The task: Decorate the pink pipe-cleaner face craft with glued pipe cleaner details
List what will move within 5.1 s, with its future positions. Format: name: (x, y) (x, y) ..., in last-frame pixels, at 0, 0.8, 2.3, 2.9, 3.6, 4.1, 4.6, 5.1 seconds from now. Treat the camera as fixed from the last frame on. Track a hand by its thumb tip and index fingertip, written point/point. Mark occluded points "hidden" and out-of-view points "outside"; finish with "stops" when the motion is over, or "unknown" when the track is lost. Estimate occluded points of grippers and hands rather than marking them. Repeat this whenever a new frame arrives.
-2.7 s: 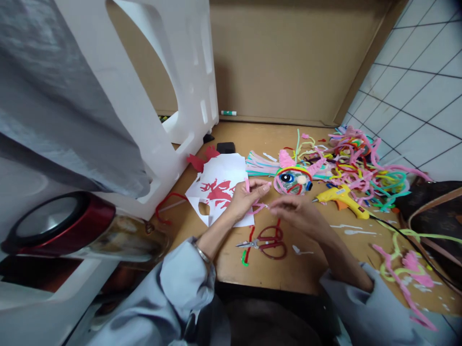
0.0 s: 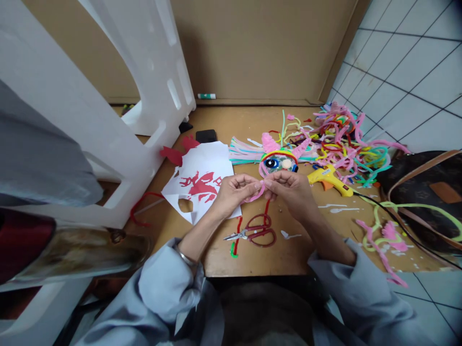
left hand: (265, 185)/(258, 189) (270, 190)/(259, 194) (255, 177)/(253, 175) (253, 173)/(256, 174) (269, 186)/(264, 194) (265, 181)/(260, 188) stops
right hand: (261, 182)/(266, 188) (257, 189)/(262, 191) (269, 175)/(273, 184) (271, 173)/(275, 181) (267, 180)/(267, 189) (269, 174)/(262, 181) (263, 180)/(265, 186) (265, 179)/(266, 186)

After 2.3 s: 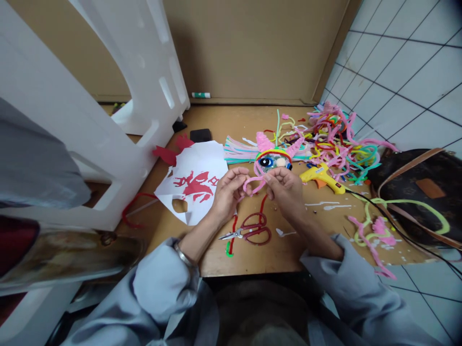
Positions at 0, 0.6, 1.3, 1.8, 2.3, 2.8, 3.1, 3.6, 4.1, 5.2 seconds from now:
short pink pipe cleaner: (254, 182) (256, 181) (257, 186) (254, 183) (255, 184) (257, 183) (258, 182) (254, 178) (243, 179) (242, 181)
yellow hot glue gun: (320, 176) (320, 176) (320, 176) (320, 176) (320, 176) (320, 176) (320, 176) (320, 176) (316, 176) (302, 161)
left hand: (250, 175)/(248, 174) (247, 171)/(250, 172) (263, 184)/(258, 192) (259, 179)/(255, 186) (259, 181)/(256, 187) (258, 182)/(256, 187) (262, 182)/(259, 186) (265, 187)/(256, 185) (256, 180)/(242, 180) (260, 183)/(239, 182)
right hand: (263, 173)/(268, 182) (265, 171)/(270, 179) (262, 178)/(261, 187) (263, 172)/(256, 179) (257, 178)/(259, 184) (259, 177)/(260, 184) (258, 175)/(260, 183) (258, 175)/(258, 180) (314, 183)/(329, 175) (297, 170)/(310, 162)

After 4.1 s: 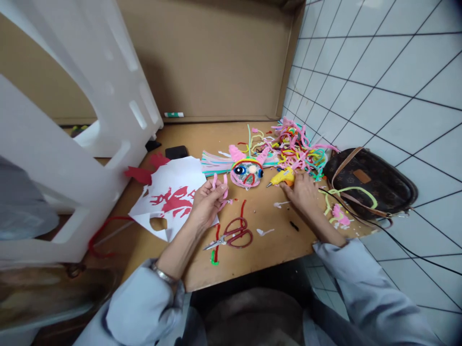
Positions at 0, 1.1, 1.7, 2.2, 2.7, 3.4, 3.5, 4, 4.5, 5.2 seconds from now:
yellow hot glue gun: (284, 177) (269, 165) (267, 168) (267, 168) (266, 168) (276, 163) (283, 160) (285, 175) (284, 176) (291, 176)
left hand: (231, 185)/(220, 188) (235, 188)/(217, 190) (238, 193)/(220, 192) (238, 192)/(219, 192) (238, 192)/(219, 192) (238, 191)/(219, 193) (238, 191)/(219, 193) (237, 191)/(219, 192) (234, 188)/(219, 189) (233, 188)/(216, 189)
right hand: (285, 184)/(295, 175) (267, 174)/(276, 166) (265, 177)/(274, 170) (266, 177)/(274, 170) (265, 178)/(273, 171) (273, 173)/(281, 164) (281, 170)/(290, 159) (289, 179)/(294, 173) (291, 180)/(293, 174) (242, 185)/(238, 188)

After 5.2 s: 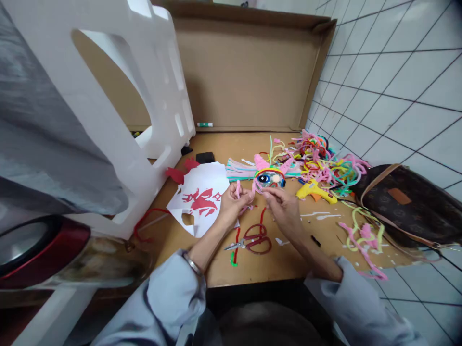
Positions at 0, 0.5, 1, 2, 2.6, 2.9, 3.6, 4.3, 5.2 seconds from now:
left hand: (258, 195)/(240, 194) (251, 187)/(248, 187) (251, 188)/(247, 192) (253, 190)/(250, 196) (254, 190)/(251, 197) (255, 192)/(253, 197) (250, 194)/(252, 194) (248, 195)/(250, 197) (243, 183)/(241, 191)
right hand: (266, 194)/(261, 196) (255, 185)/(258, 189) (255, 187)/(258, 189) (254, 188)/(255, 192) (253, 187)/(256, 192) (254, 187)/(258, 195) (251, 195)/(253, 200) (249, 196)/(253, 200) (250, 193)/(249, 193)

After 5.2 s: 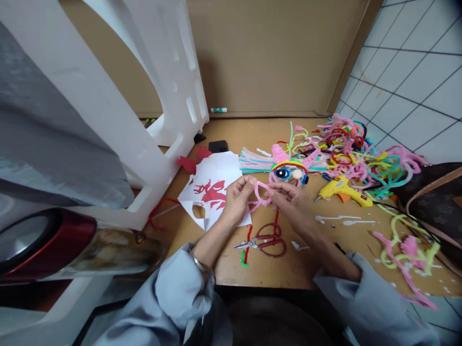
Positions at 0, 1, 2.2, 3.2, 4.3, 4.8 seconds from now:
left hand: (258, 178)/(255, 187) (267, 185)/(265, 194) (269, 189)/(269, 191) (271, 191)/(268, 195) stops
right hand: (266, 191)/(265, 190) (265, 193)/(266, 194) (269, 190)/(267, 193) (269, 191)/(269, 196) (278, 183)/(276, 196) (273, 187)/(269, 195)

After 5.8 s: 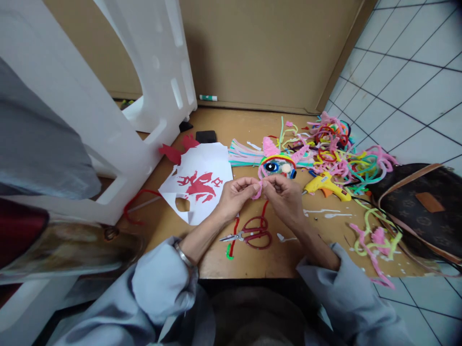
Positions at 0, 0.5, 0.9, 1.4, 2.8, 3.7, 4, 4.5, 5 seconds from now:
short pink pipe cleaner: (258, 188) (259, 189) (261, 189) (251, 183) (259, 191) (260, 192) (255, 186) (262, 186) (259, 177)
left hand: (265, 185)/(261, 190) (264, 186)/(260, 192) (266, 188)/(262, 191) (253, 176)/(250, 177) (261, 183)/(256, 185) (262, 183)/(256, 187) (253, 176)/(249, 184) (258, 180)/(254, 186) (254, 176)/(247, 183)
right hand: (263, 183)/(259, 190) (265, 182)/(260, 190) (266, 181)/(262, 191) (268, 182)/(261, 180) (259, 186)/(258, 191) (260, 185)/(260, 192) (259, 185)/(259, 185) (269, 182)/(266, 183) (271, 177)/(270, 175)

